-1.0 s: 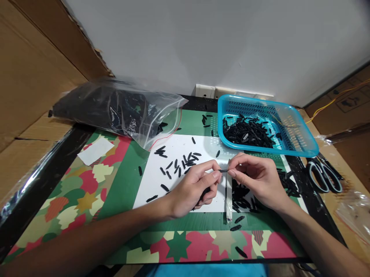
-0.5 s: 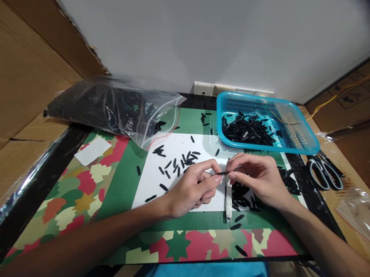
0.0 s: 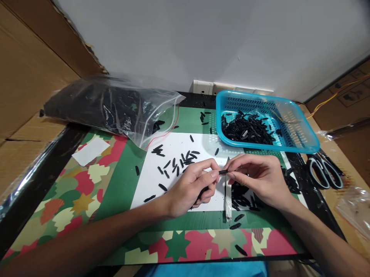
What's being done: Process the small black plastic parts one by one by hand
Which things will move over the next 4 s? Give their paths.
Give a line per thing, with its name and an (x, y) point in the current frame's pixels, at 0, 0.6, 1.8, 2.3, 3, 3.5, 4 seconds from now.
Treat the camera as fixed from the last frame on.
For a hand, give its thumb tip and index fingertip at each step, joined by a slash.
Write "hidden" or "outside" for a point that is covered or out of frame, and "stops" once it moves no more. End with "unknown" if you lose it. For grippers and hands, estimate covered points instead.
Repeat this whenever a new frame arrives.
small black plastic part: hidden hidden (226, 178) (224, 171) stops
left hand: (220, 169)/(214, 181) (210, 159)/(221, 170) (226, 176)/(216, 191) (223, 171)/(213, 182) (219, 167)/(212, 185) (218, 167)/(212, 185) (220, 169)/(213, 183)
right hand: (227, 174)/(229, 174) (247, 159)/(241, 158) (222, 184)/(224, 175) (231, 174)/(230, 171) (229, 174)/(227, 175) stops

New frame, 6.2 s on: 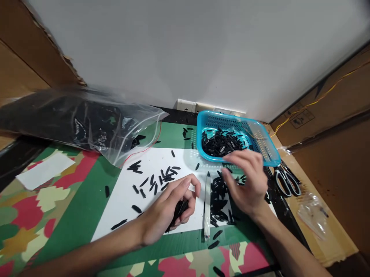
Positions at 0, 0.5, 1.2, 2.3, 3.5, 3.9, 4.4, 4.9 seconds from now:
handful of small black plastic parts: (180, 209) (178, 219) hidden (180, 209) stops
left hand: (191, 178)/(196, 198) (191, 180)/(202, 187) (192, 181)/(202, 199) (195, 182)/(189, 200) (194, 180)/(193, 195) stops
right hand: (224, 169)/(223, 161) (182, 214)/(178, 209) (179, 213)/(178, 214) (202, 184)/(201, 186) (202, 185)/(201, 191) (202, 187)/(200, 187) (202, 189)/(200, 186) (211, 184)/(206, 186)

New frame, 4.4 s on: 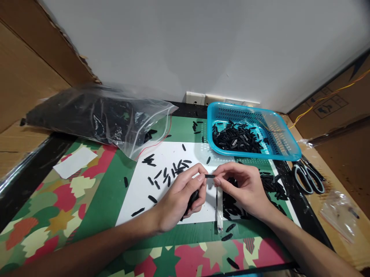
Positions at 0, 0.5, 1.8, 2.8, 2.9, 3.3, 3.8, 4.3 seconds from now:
left hand: (207, 172)/(206, 186) (206, 172)/(205, 185) (209, 173)/(207, 187) (210, 173)/(204, 185) (210, 173)/(204, 185) (209, 173)/(203, 189) (206, 171)/(205, 191) (202, 169)/(213, 179)
right hand: (213, 180)/(212, 177) (223, 176)/(218, 178) (221, 189)/(211, 187) (219, 179)/(216, 179) (220, 179)/(216, 180) (222, 182)/(216, 182) (232, 170)/(229, 172) (212, 190)/(207, 188)

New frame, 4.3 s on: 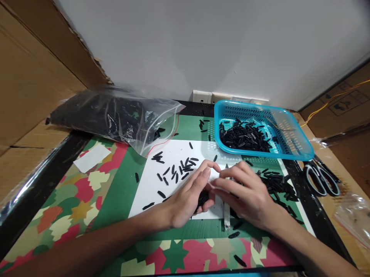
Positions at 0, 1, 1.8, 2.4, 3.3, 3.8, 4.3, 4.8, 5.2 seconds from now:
left hand: (210, 166)/(220, 176) (215, 170)/(211, 189) (216, 170)/(209, 189) (212, 168)/(219, 181) (218, 173)/(212, 186) (216, 171)/(211, 185) (216, 171)/(212, 184) (214, 169)/(211, 184) (215, 172)/(212, 184)
right hand: (219, 187)/(214, 184) (224, 174)/(225, 180) (225, 176)/(223, 179) (237, 171)/(230, 167) (227, 173)/(226, 178) (225, 176)/(223, 176) stops

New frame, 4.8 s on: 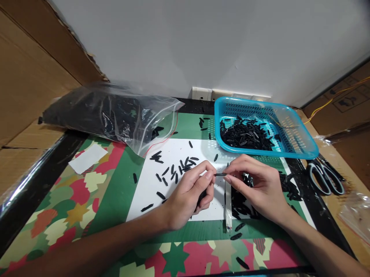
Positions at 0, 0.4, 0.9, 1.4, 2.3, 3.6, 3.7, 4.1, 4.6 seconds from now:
handful of small black plastic parts: (202, 197) (202, 198) (203, 198) (202, 198) (206, 210) (203, 200) stops
left hand: (215, 169)/(212, 185) (217, 172)/(213, 184) (217, 172)/(213, 185) (216, 172)/(214, 184) (214, 175)/(226, 181) (217, 174)/(208, 191) stops
right hand: (226, 177)/(224, 176) (226, 177)/(224, 178) (226, 178)/(224, 174) (229, 177)/(225, 176) (212, 210)/(205, 214) (229, 182)/(227, 183) (228, 183)/(225, 181) (228, 182)/(225, 182) (229, 180)/(225, 182)

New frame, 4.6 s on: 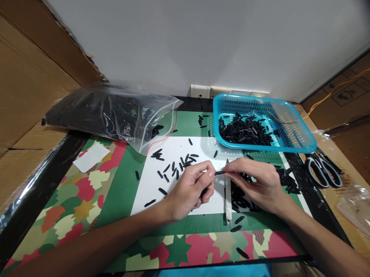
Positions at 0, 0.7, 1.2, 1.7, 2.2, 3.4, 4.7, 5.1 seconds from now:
handful of small black plastic parts: (203, 192) (203, 193) (203, 192) (202, 192) (203, 194) (203, 194) (205, 200) (205, 193)
small black plastic part: (219, 172) (220, 170) (219, 171) (226, 164) hidden hidden hidden hidden
left hand: (218, 169)/(209, 183) (216, 167)/(212, 184) (216, 168)/(208, 187) (215, 166)/(210, 186) (208, 163)/(221, 179) (216, 169)/(208, 185) (216, 170)/(223, 172) (217, 167)/(220, 179)
right hand: (228, 175)/(223, 177) (227, 172)/(224, 175) (228, 173)/(223, 176) (236, 168)/(230, 168) (228, 178)/(222, 176) (226, 172)/(223, 174) (211, 192)/(207, 194) (220, 184)/(218, 184)

